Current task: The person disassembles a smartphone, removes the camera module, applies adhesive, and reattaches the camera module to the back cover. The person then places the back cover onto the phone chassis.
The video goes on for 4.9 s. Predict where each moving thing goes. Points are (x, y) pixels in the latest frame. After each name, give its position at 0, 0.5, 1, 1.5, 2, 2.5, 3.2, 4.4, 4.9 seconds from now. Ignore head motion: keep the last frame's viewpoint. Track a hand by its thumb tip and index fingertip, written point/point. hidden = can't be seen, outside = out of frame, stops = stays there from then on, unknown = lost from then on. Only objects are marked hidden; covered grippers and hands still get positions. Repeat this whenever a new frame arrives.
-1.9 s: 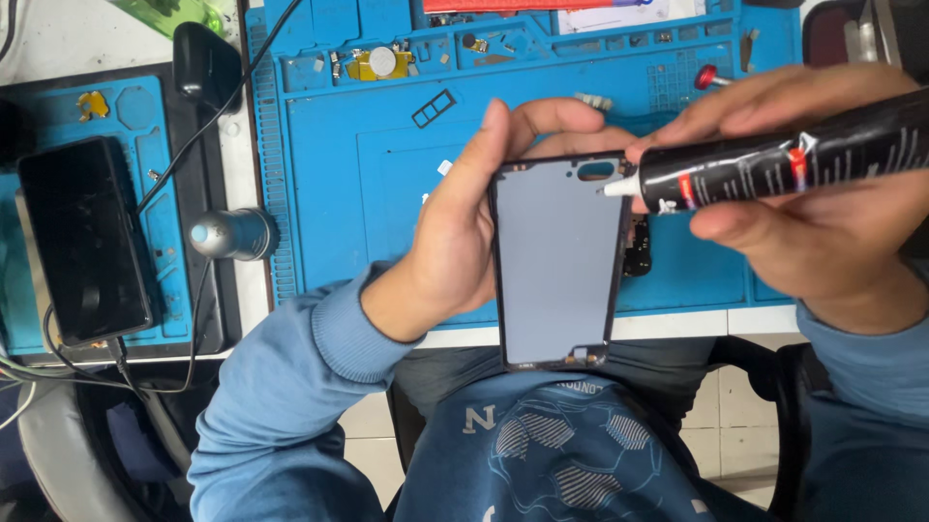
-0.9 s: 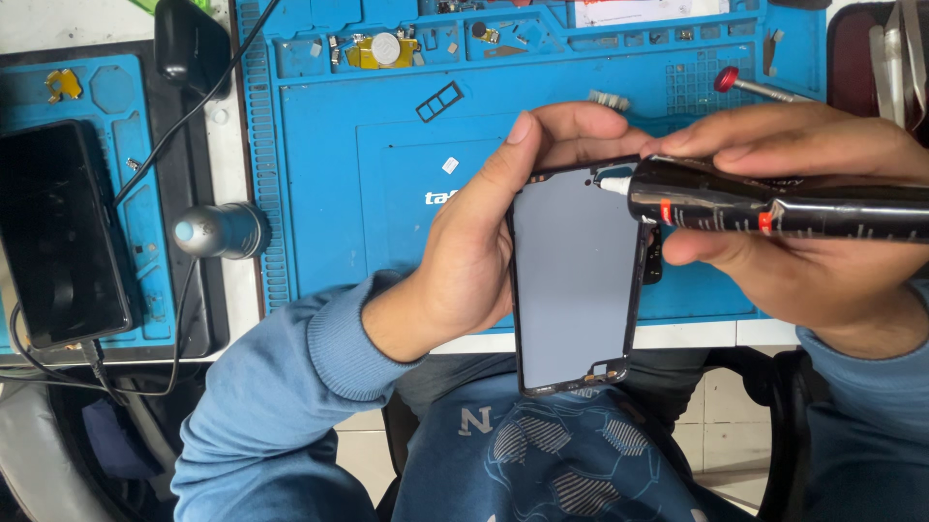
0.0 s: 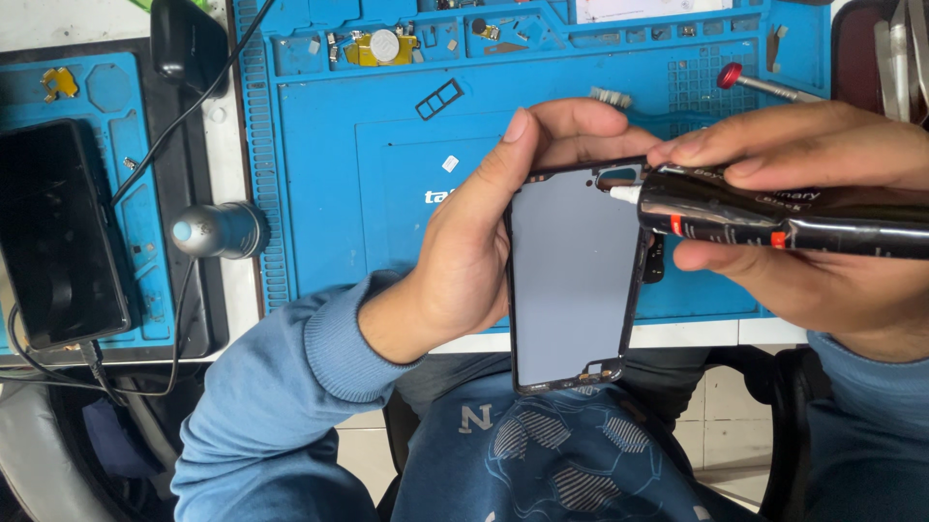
black glue tube: (795, 215) (797, 217) (801, 215) (806, 205) (809, 198) (813, 193) (803, 192) (833, 159) (833, 155)
left hand: (512, 117)/(610, 137) (512, 116)/(609, 133) (508, 118)/(606, 130) (510, 118)/(607, 130) (511, 119)/(608, 136) (517, 119)/(611, 138) (522, 122)/(613, 137) (514, 117)/(609, 135) (498, 97)/(599, 119)
right hand: (681, 249)/(741, 162) (689, 242)/(736, 161) (698, 240)/(747, 165) (704, 230)/(751, 151) (704, 220)/(750, 144) (712, 218)/(762, 138) (701, 219)/(750, 138) (802, 201)/(771, 133) (744, 203)/(795, 110)

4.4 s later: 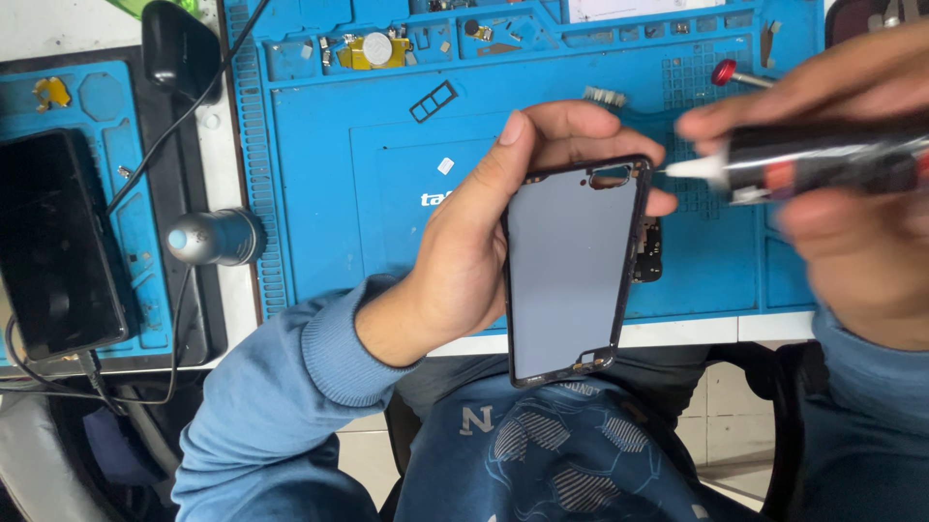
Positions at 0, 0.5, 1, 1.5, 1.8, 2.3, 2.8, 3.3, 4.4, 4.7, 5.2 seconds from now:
black glue tube: (827, 160) (830, 157) (780, 170) (792, 169) (796, 169) (843, 149) (663, 149) (389, 215) stops
phone back cover with grey inner side: (572, 273) (567, 267) (566, 268) (567, 267) (566, 269) (566, 270) (564, 375) (576, 394) (566, 279) stops
small dual camera lens cover: hidden hidden hidden hidden hidden hidden (591, 145) hidden (600, 193) (600, 195) (597, 188)
left hand: (508, 121)/(603, 138) (491, 102)/(593, 122) (498, 110)/(594, 127) (495, 109)/(594, 130) (492, 111)/(594, 129) (488, 102)/(596, 130) (645, 329)/(672, 326) (616, 303)/(663, 333) (527, 144)/(597, 149) (528, 145)/(597, 152) (523, 139)/(592, 146)
right hand: (798, 202)/(765, 134) (740, 205)/(788, 111) (684, 217)/(747, 114) (690, 208)/(753, 114) (696, 208)/(759, 113) (765, 206)/(809, 108) (632, 99)/(605, 60) (459, 143)/(417, 109) (625, 203)/(638, 180) (627, 205)/(640, 182) (620, 199)/(636, 178)

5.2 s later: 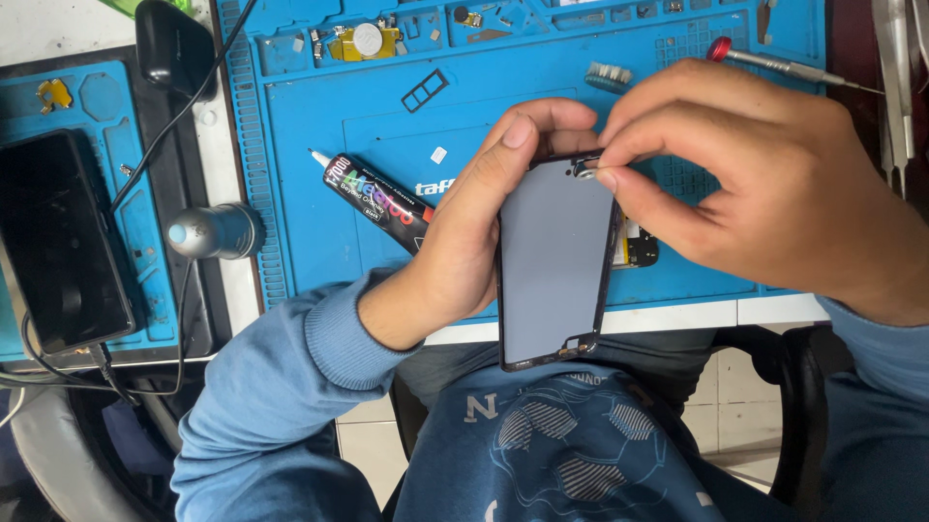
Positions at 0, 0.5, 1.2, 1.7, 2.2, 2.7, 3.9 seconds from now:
black glue tube: (382, 202) (382, 202) (382, 202) (382, 202) (400, 205) (387, 173) (590, 141)
phone back cover with grey inner side: (556, 261) (555, 261) (559, 268) (534, 243) stops
small dual camera lens cover: (588, 170) (588, 171) (598, 180) (569, 156) (576, 151) (576, 151) hidden
white glue cap with pin: hidden hidden (708, 109) (700, 106) (716, 49) (700, 49) (784, 90)
left hand: (512, 123)/(583, 128) (546, 151)/(581, 130) (583, 211)/(586, 158) (562, 172)/(541, 122) (369, 136)/(272, 127) (422, 165)/(357, 94) (595, 173)/(629, 92)
right hand: (611, 180)/(626, 159) (608, 177)/(628, 134) (693, 146)/(676, 104) (707, 128)/(700, 97) (707, 62)/(715, 45) (703, 46)/(715, 21) (773, 100)/(820, 69)

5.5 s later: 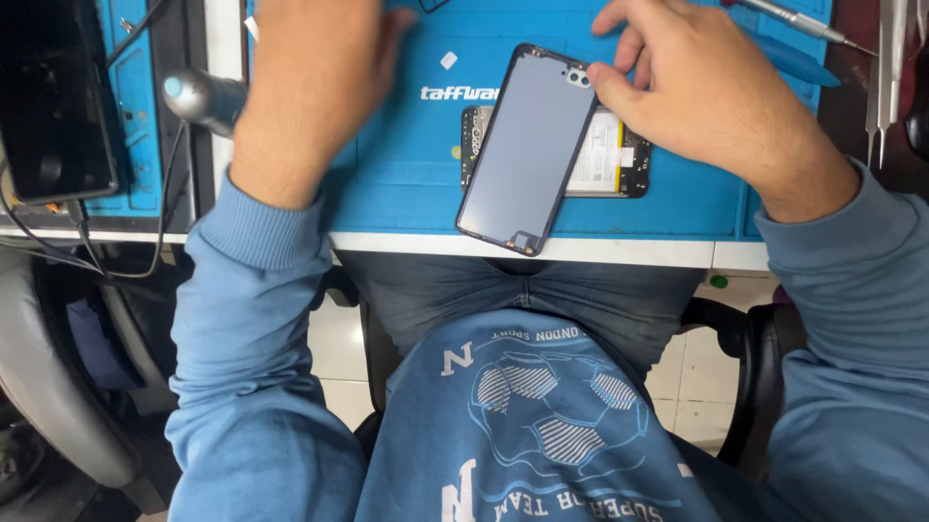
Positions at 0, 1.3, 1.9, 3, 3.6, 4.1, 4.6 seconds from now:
black glue tube: (254, 29) (314, 3) stops
phone back cover with grey inner side: (528, 149) (626, 57) (735, 83) (658, 126) (619, 51) (615, 58) (630, 41)
small dual camera lens cover: (578, 77) outside (642, 30) (551, 60) outside outside outside
left hand: (399, 21)/outside outside (567, 69)/(593, 55) outside (557, 19)/outside (532, 8)/outside outside
right hand: (597, 74)/(606, 29) (575, 151)/outside (884, 61)/(627, 72) (745, 115)/(561, 84) (584, 124)/outside unknown

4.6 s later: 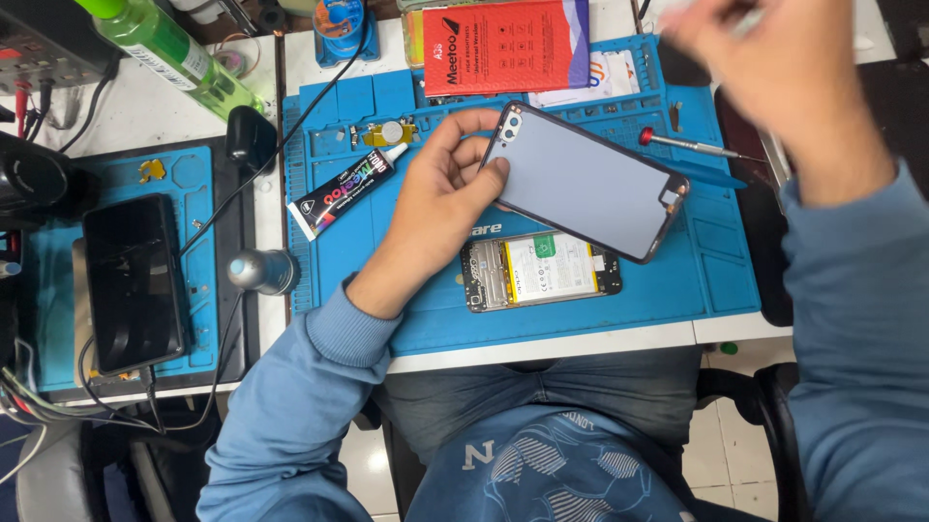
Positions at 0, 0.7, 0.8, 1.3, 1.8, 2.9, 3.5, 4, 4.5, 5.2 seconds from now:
phone back cover with grey inner side: (584, 181) (562, 170) (561, 171) (555, 169) (554, 171) (550, 194) (571, 208) (578, 203) (578, 214) (575, 215)
small dual camera lens cover: (511, 126) (492, 122) (491, 123) (489, 123) (488, 122) (477, 150) (494, 151) (498, 152) (519, 171) (517, 174)
left hand: (504, 165)/(503, 121) (490, 162)/(486, 115) (488, 161)/(484, 115) (486, 160)/(484, 117) (485, 160)/(482, 118) (481, 153)/(479, 135) (499, 156)/(499, 136) (503, 157)/(501, 134) (519, 179)/(515, 148) (520, 191)/(517, 154)

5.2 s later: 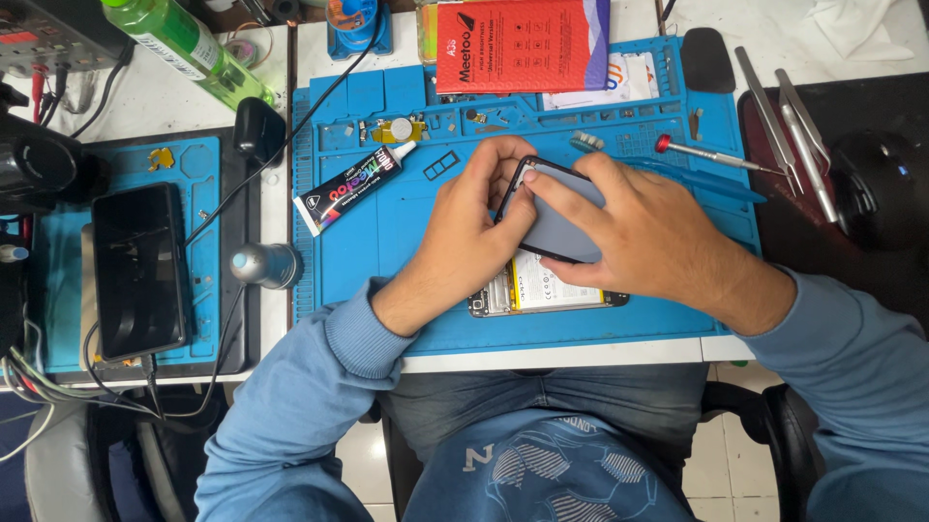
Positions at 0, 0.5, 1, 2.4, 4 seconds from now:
small dual camera lens cover: (528, 177) (534, 169) (538, 164) (547, 156) hidden
left hand: (530, 194)/(529, 155) (529, 188)/(529, 143) (449, 120)/(467, 156) (465, 123)/(452, 133) (480, 197)/(459, 191)
right hand: (551, 267)/(534, 181) (552, 262)/(539, 171) (557, 259)/(546, 163) (561, 254)/(555, 155) unknown

